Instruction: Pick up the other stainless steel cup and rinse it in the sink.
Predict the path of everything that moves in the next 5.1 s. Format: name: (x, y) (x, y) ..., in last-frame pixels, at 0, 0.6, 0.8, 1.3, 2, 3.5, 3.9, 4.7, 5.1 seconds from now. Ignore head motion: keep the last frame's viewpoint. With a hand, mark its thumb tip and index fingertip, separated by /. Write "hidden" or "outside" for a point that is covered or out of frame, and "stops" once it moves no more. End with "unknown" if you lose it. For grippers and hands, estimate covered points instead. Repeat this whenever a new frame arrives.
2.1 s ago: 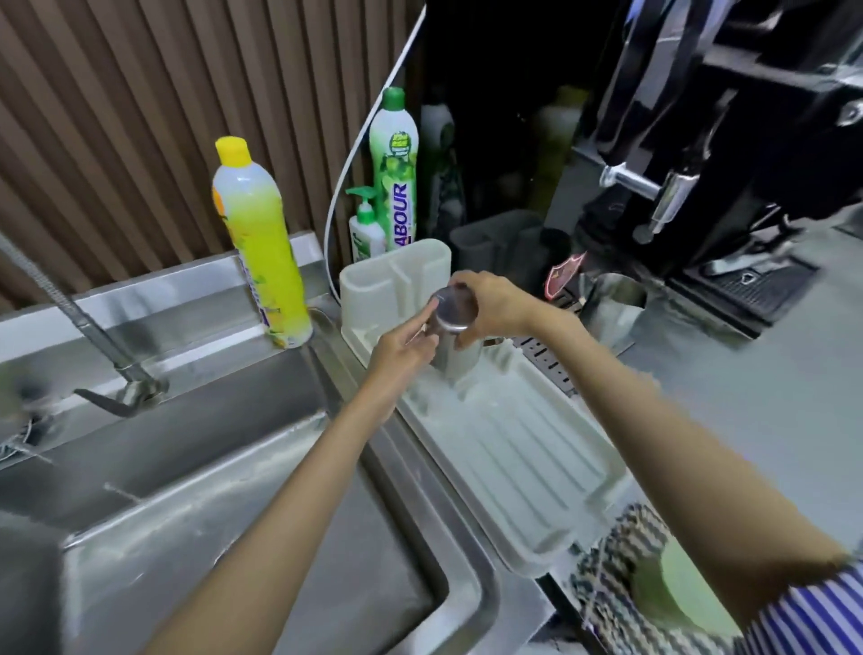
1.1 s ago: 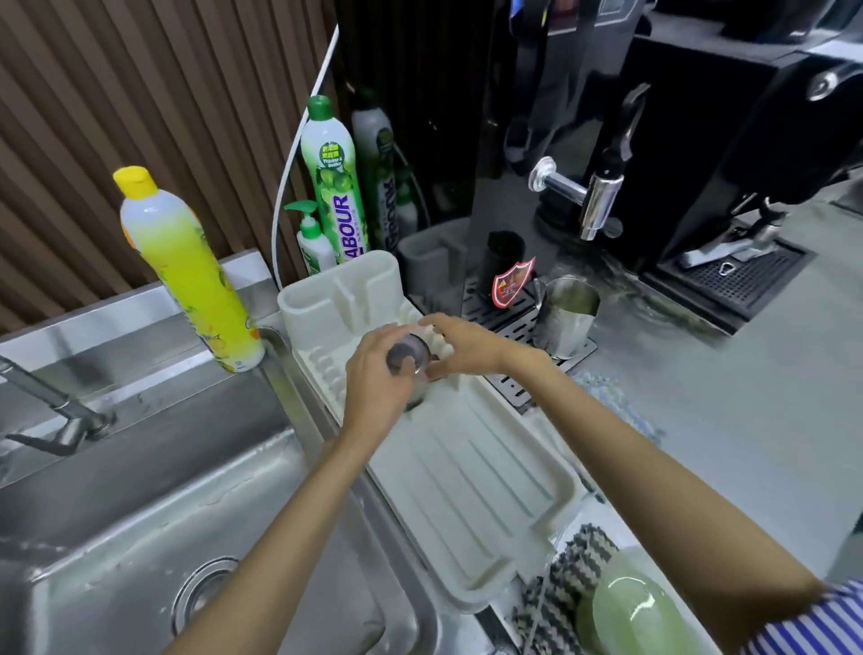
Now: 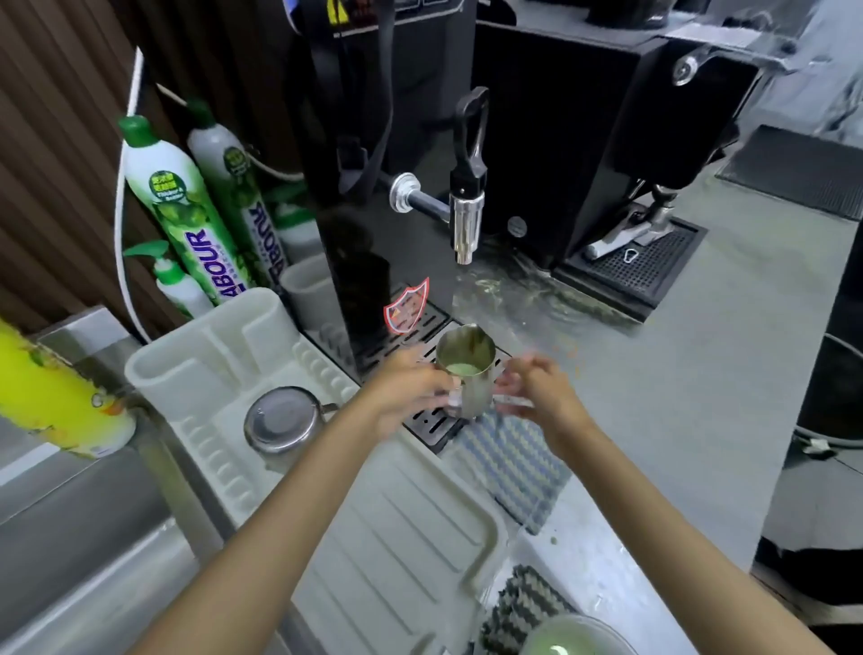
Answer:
stainless steel cup with spout and handle: (467, 370) (448, 381) (312, 417) outside outside outside outside outside outside
left hand: (457, 381)/(424, 342) (405, 422)/(391, 371) (320, 481)/(296, 385) outside outside outside outside outside outside
right hand: (504, 362)/(502, 367) (469, 394)/(470, 411) (361, 425)/(362, 446) outside outside outside outside outside outside

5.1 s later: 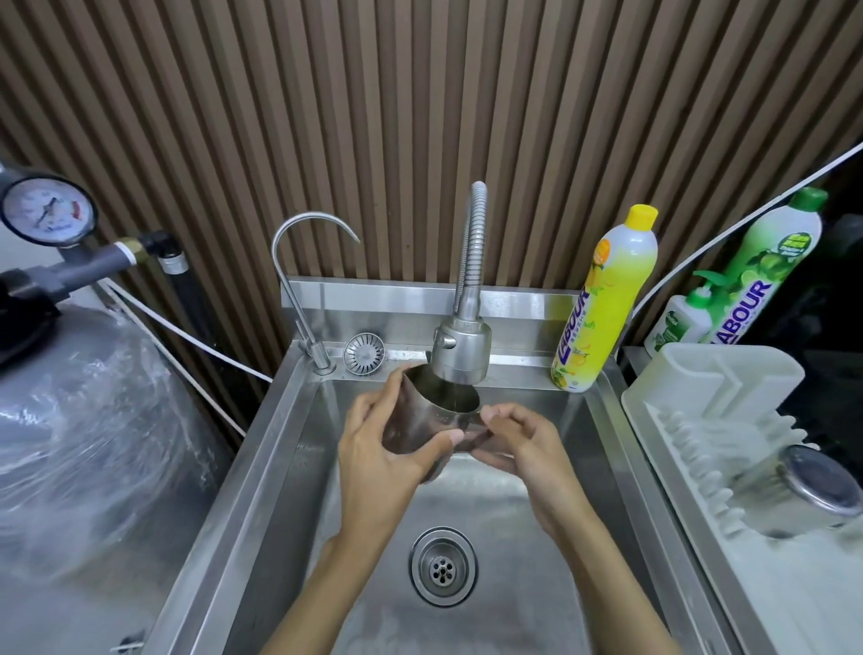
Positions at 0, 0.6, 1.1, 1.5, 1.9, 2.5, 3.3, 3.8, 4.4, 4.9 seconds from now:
stainless steel cup with spout and handle: (431, 417) (454, 395) (460, 440) (462, 395) (437, 435) (443, 390) (469, 411) (437, 417) (461, 388) (437, 437)
left hand: (469, 435)/(403, 359) (478, 422)/(425, 354) (486, 439)/(443, 416) (489, 424)/(436, 359) (470, 432)/(413, 384) (464, 424)/(426, 349) (493, 425)/(456, 389) (466, 426)/(403, 367) (485, 423)/(444, 356) (468, 429)/(427, 399)
right hand: (480, 411)/(478, 422) (497, 400)/(503, 411) (491, 397)/(501, 414) (507, 404)/(515, 410) (478, 415)/(479, 432) (482, 403)/(490, 407) (503, 382)/(514, 393) (473, 418)/(469, 433) (504, 387)/(517, 396) (477, 412)/(478, 427)

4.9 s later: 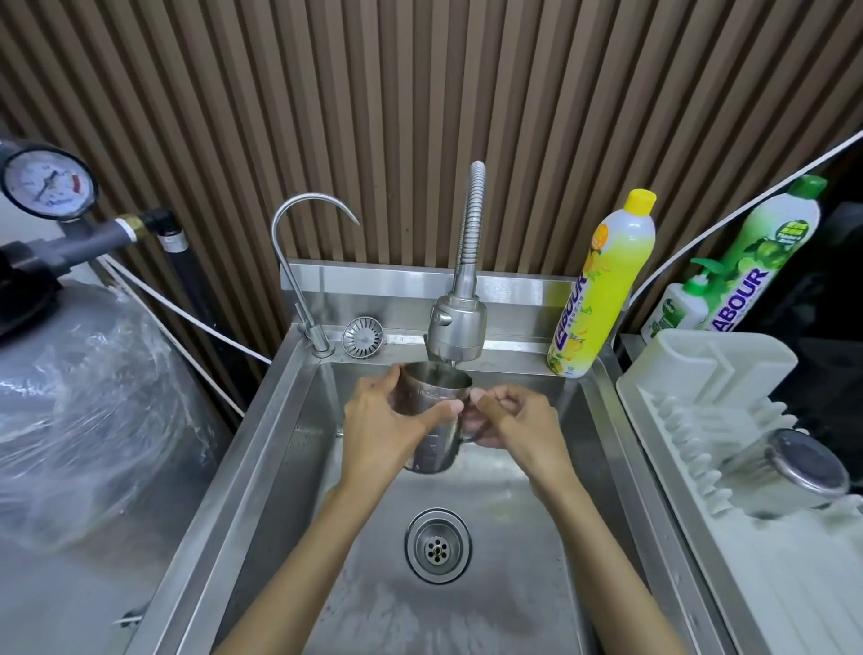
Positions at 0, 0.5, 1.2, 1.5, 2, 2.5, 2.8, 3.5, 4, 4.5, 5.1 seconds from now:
stainless steel cup with spout and handle: (433, 415) (455, 375) (476, 416) (454, 375) (441, 422) (459, 369) (440, 383) (453, 373) (451, 416) (451, 374) (468, 419)
left hand: (463, 406)/(424, 378) (474, 405)/(441, 338) (486, 414)/(469, 404) (481, 396)/(443, 341) (473, 407)/(436, 387) (488, 392)/(425, 336) (480, 400)/(413, 338) (485, 390)/(425, 337) (479, 394)/(433, 380) (483, 392)/(428, 345) (494, 401)/(462, 381)
right hand: (473, 391)/(473, 406) (499, 375)/(503, 382) (497, 377)/(515, 394) (496, 373)/(501, 377) (478, 391)/(484, 407) (502, 365)/(513, 371) (475, 387)/(476, 397) (499, 368)/(501, 373) (489, 379)/(490, 395) (497, 362)/(504, 366) (503, 371)/(509, 390)

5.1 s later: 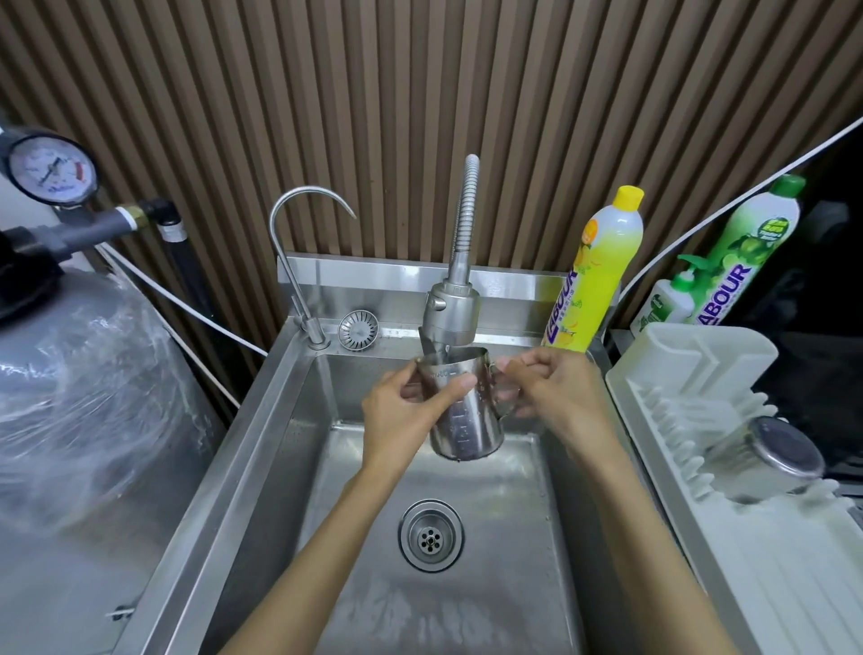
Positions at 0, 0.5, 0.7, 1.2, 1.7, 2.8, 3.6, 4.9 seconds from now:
stainless steel cup with spout and handle: (461, 402) (433, 353) (428, 397) (471, 357) (421, 396) (469, 362) (446, 385) (424, 383)
left hand: (486, 384)/(456, 367) (467, 373)/(420, 309) (466, 378)/(427, 350) (472, 382)/(454, 334) (453, 376)/(420, 355) (438, 416)/(420, 396) (469, 416)/(435, 360) (458, 387)/(413, 341)
right hand: (495, 357)/(501, 375) (472, 363)/(472, 366) (476, 374)/(469, 382) (508, 343)/(512, 349) (462, 376)/(462, 387) (467, 401)/(454, 376) (482, 393)/(492, 397) (462, 378)/(465, 388)

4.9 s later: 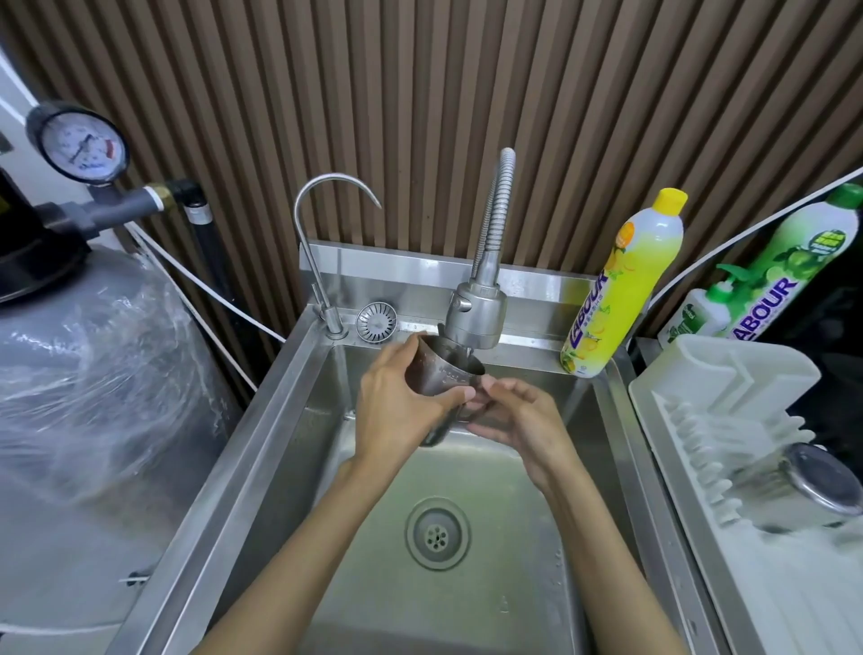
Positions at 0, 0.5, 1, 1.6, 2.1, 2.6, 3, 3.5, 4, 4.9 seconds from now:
stainless steel cup with spout and handle: (441, 384) (476, 367) (457, 416) (454, 368) (491, 415) (449, 377) (487, 416) (451, 372) (483, 396) (497, 398)
left hand: (476, 390)/(433, 339) (496, 401)/(464, 353) (485, 390)/(446, 384) (481, 387)/(433, 319) (489, 412)/(475, 391) (484, 403)/(435, 334) (494, 412)/(475, 386) (490, 398)/(437, 332) (497, 417)/(468, 386) (510, 404)/(480, 374)
right hand: (481, 380)/(484, 390) (513, 366)/(534, 373) (495, 381)/(497, 395) (491, 378)/(498, 382) (511, 374)/(533, 390) (488, 390)/(494, 395) (517, 379)/(530, 392) (493, 380)/(498, 386) (518, 373)/(533, 383) (527, 368)/(543, 380)

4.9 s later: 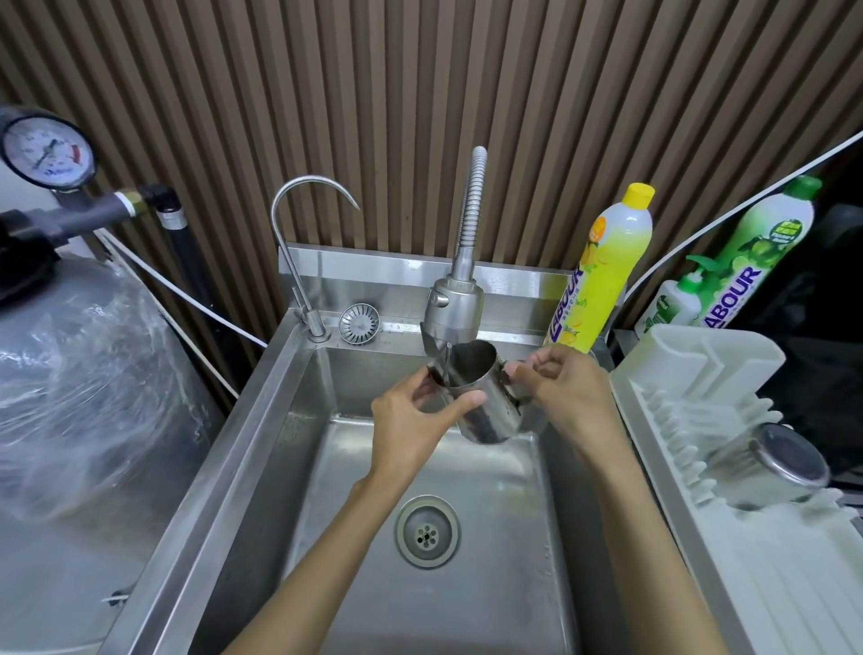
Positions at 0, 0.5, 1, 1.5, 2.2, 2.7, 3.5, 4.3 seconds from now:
stainless steel cup with spout and handle: (479, 392) (422, 402) (464, 376) (428, 407) (430, 356) (466, 404) (436, 412) (430, 374)
left hand: (491, 397)/(462, 368) (466, 389)/(410, 346) (482, 401)/(452, 349) (458, 387)/(426, 365) (466, 379)/(423, 313) (475, 396)/(453, 375) (463, 397)/(437, 374) (465, 388)/(420, 329)
right hand: (508, 361)/(523, 372) (465, 381)/(472, 392) (496, 360)/(514, 366) (466, 378)/(475, 391) (472, 362)/(481, 370) (490, 359)/(510, 380) (472, 382)/(486, 397) (471, 374)/(482, 380)

